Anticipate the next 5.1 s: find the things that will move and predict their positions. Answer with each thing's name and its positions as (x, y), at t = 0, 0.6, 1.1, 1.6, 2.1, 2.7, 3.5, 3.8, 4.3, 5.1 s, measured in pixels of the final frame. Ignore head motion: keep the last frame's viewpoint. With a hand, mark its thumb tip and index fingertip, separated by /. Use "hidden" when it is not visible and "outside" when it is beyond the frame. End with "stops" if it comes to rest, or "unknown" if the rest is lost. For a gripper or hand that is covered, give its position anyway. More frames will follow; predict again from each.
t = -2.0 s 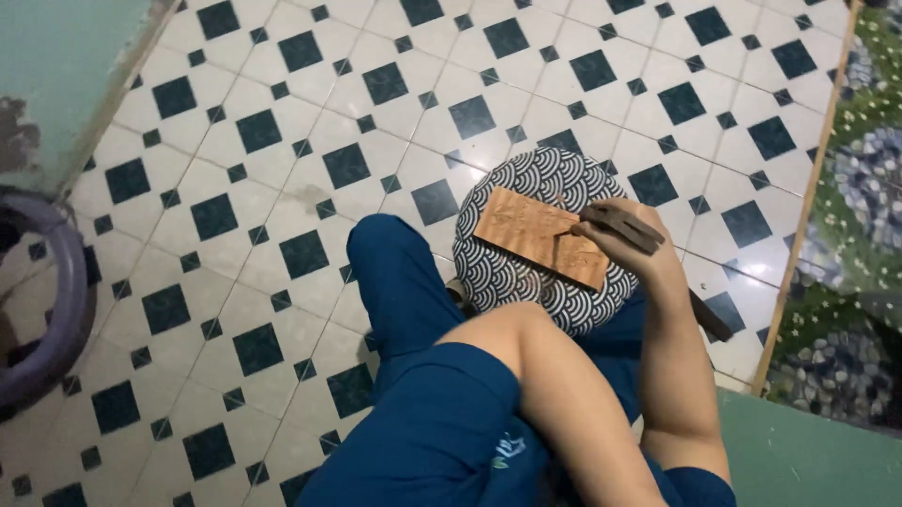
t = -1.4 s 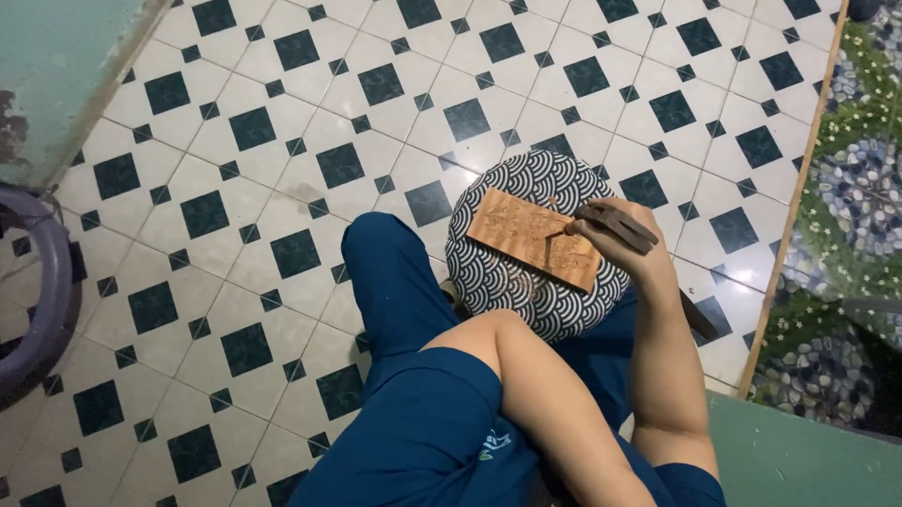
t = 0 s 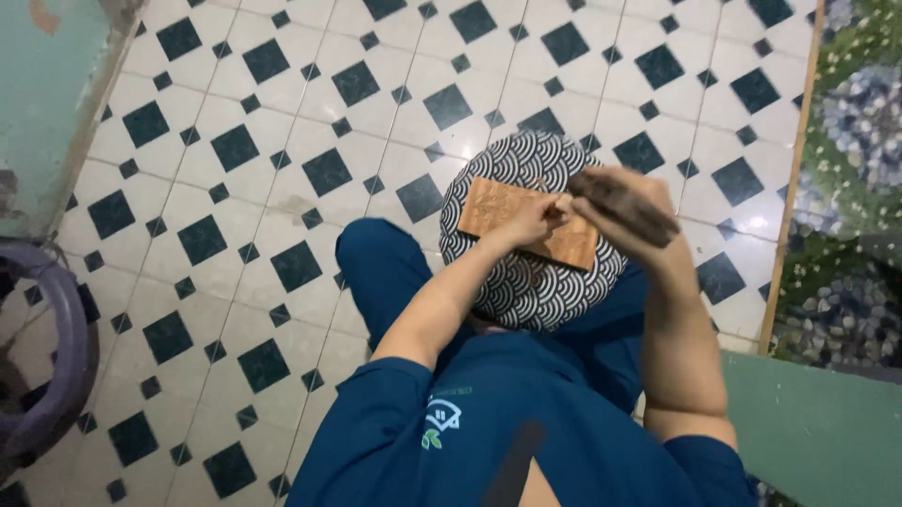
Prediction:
dark metal claw hammer: (622, 206) (587, 229) (610, 274) (590, 245) (596, 238) (603, 226) (593, 239) (582, 230) (586, 237) (614, 223)
small carving chisel: (558, 208) (557, 226) (555, 239) hidden hidden (545, 213) (539, 202) hidden hidden (557, 207)
left hand: (575, 221)/(563, 216) (559, 222)/(557, 213) (563, 239)/(567, 230) (563, 234)/(569, 215) (568, 229)/(575, 211) (557, 230)/(551, 222) (549, 218)/(544, 207) (554, 231)/(545, 220) (559, 235)/(553, 225) (561, 225)/(561, 208)
right hand: (562, 202)/(576, 167) (538, 233)/(557, 209) (562, 263)/(569, 244) (553, 244)/(557, 213) (558, 227)/(568, 205) (552, 210)/(572, 185) (555, 229)/(576, 191) (546, 217)/(570, 171) (552, 229)/(568, 194) (557, 213)/(576, 178)

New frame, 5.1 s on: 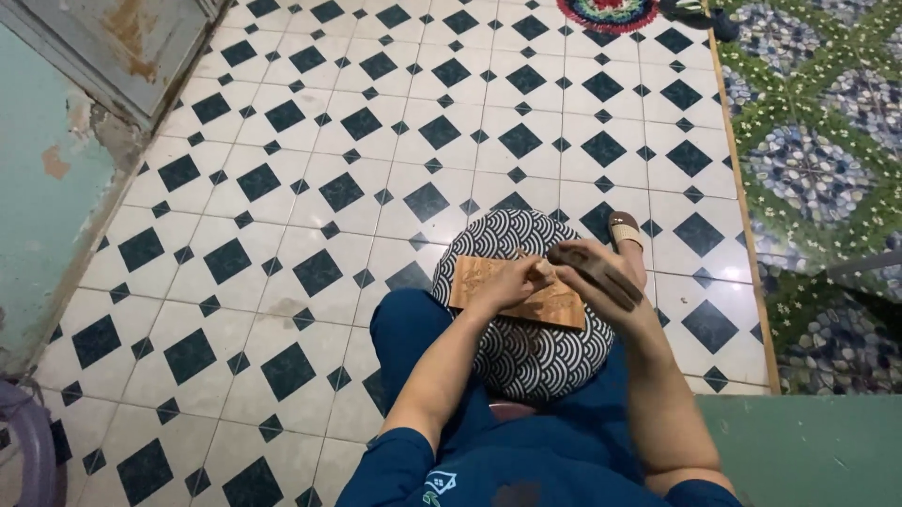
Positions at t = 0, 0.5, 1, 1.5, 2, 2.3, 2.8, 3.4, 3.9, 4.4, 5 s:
dark metal claw hammer: (595, 272) (581, 279) (606, 280) (588, 295) (600, 291) (567, 296) (589, 290) (586, 286) (589, 293) (579, 297) (582, 302)
left hand: (548, 287)/(545, 271) (554, 289)/(546, 282) (553, 294)/(549, 282) (554, 294)/(553, 275) (549, 287)/(544, 274) (542, 280)/(539, 264) (560, 295)/(565, 268) (555, 296)/(549, 290) (558, 297)/(551, 289) (546, 297)/(537, 290) (557, 293)/(551, 282)
right hand: (542, 270)/(552, 238) (532, 274)/(541, 254) (559, 274)/(570, 239) (540, 290)/(551, 259) (552, 289)/(565, 251) (537, 291)/(552, 255) (552, 287)/(566, 249) (543, 283)/(555, 242) (550, 288)/(563, 246) (543, 289)/(558, 254) (541, 289)/(552, 258)

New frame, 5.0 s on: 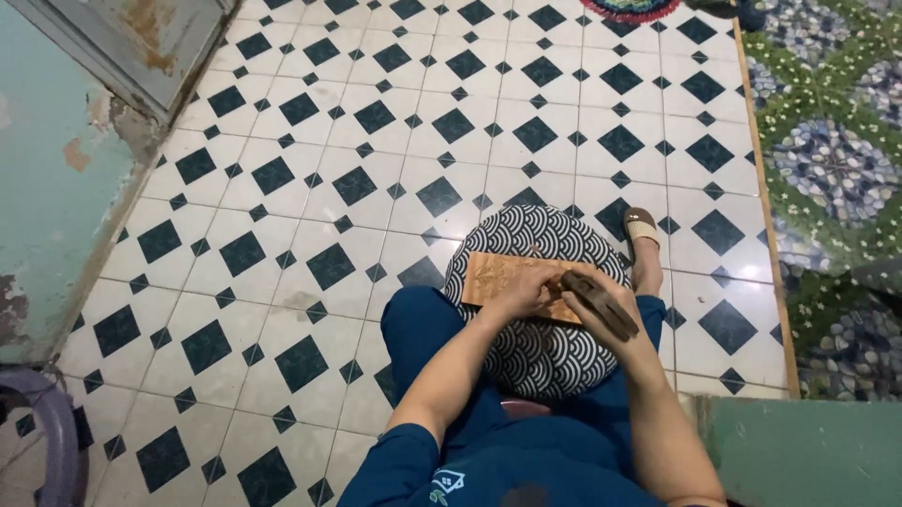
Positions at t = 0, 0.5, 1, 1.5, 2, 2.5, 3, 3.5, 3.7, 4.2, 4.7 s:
dark metal claw hammer: (599, 303) (597, 302) (594, 305) (617, 294) (601, 291) (614, 303) (602, 303) (605, 299) (588, 305) (588, 300) (583, 307)
small carving chisel: hidden hidden hidden (557, 276) (557, 279) (558, 283) (547, 290) (544, 289) stops
left hand: (572, 292)/(566, 281) (569, 295)/(566, 284) (561, 295)/(561, 288) (566, 289)/(560, 274) (567, 291)/(558, 283) (566, 294)/(567, 274) (565, 302)/(558, 297) (558, 296)/(561, 283) (558, 298)/(558, 285) (556, 296)/(556, 283) (560, 297)/(562, 276)
right hand: (557, 289)/(569, 258) (553, 292)/(560, 261) (546, 295)/(558, 266) (564, 289)/(579, 255) (554, 285)/(565, 252) (567, 295)/(579, 260) (561, 279)/(565, 275) (558, 289)/(568, 255) (551, 292)/(555, 269) (555, 292)/(556, 260) (550, 297)/(554, 267)

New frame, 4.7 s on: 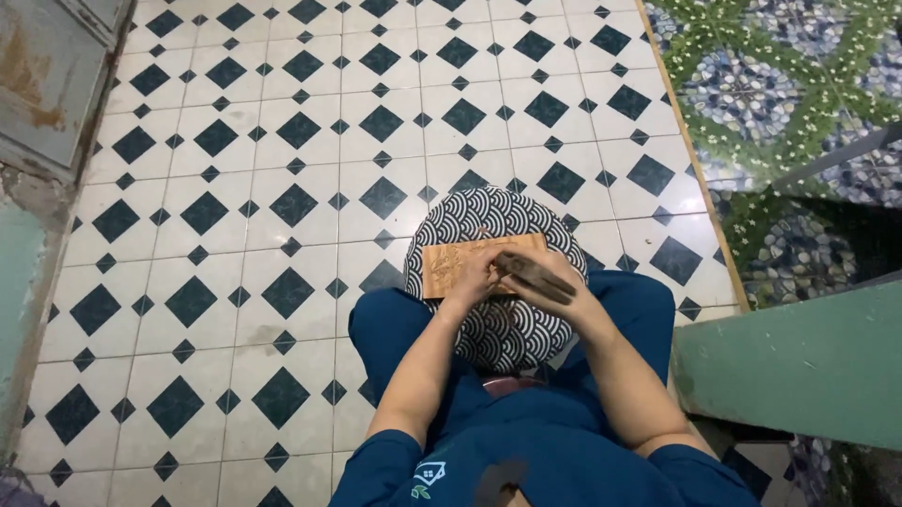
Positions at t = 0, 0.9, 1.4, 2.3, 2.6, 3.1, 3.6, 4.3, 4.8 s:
dark metal claw hammer: (534, 276) (548, 265) (540, 271) (547, 269) (547, 276) (537, 288) (540, 292) (542, 278) (532, 296)
right hand: (502, 274)/(499, 244) (511, 269)/(509, 234) (511, 278)/(514, 240) (505, 268)/(510, 244) (508, 273)/(512, 255) (504, 270)/(510, 279) (509, 274)/(515, 289) (497, 285)/(501, 252) (498, 295)/(497, 275)

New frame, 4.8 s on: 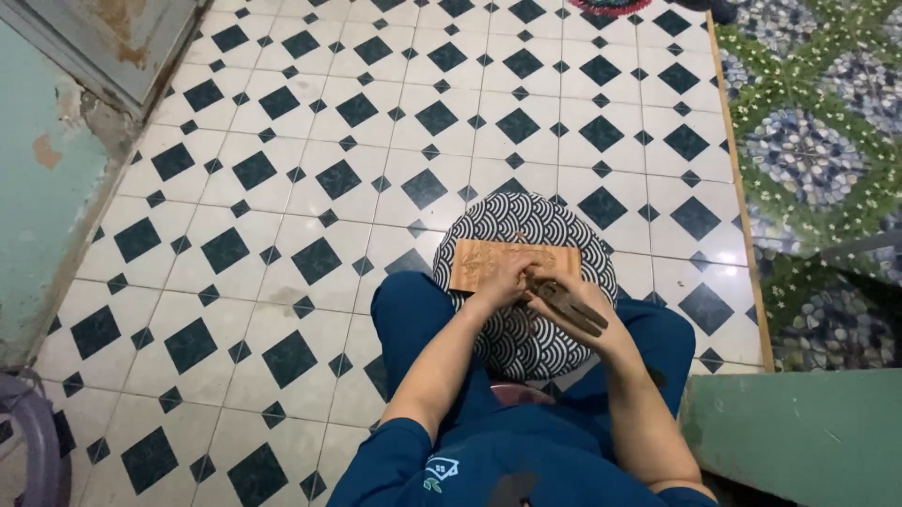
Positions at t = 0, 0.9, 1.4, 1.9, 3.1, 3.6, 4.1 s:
dark metal claw hammer: (565, 303) (565, 304) (563, 311) (557, 315) (588, 273) (576, 279) (576, 283)
right hand: (532, 296)/(534, 276) (525, 302)/(527, 275) (526, 306)/(529, 272) (522, 318)/(525, 286) (547, 264)/(558, 236) (551, 267)/(563, 257) (550, 289)/(563, 266)

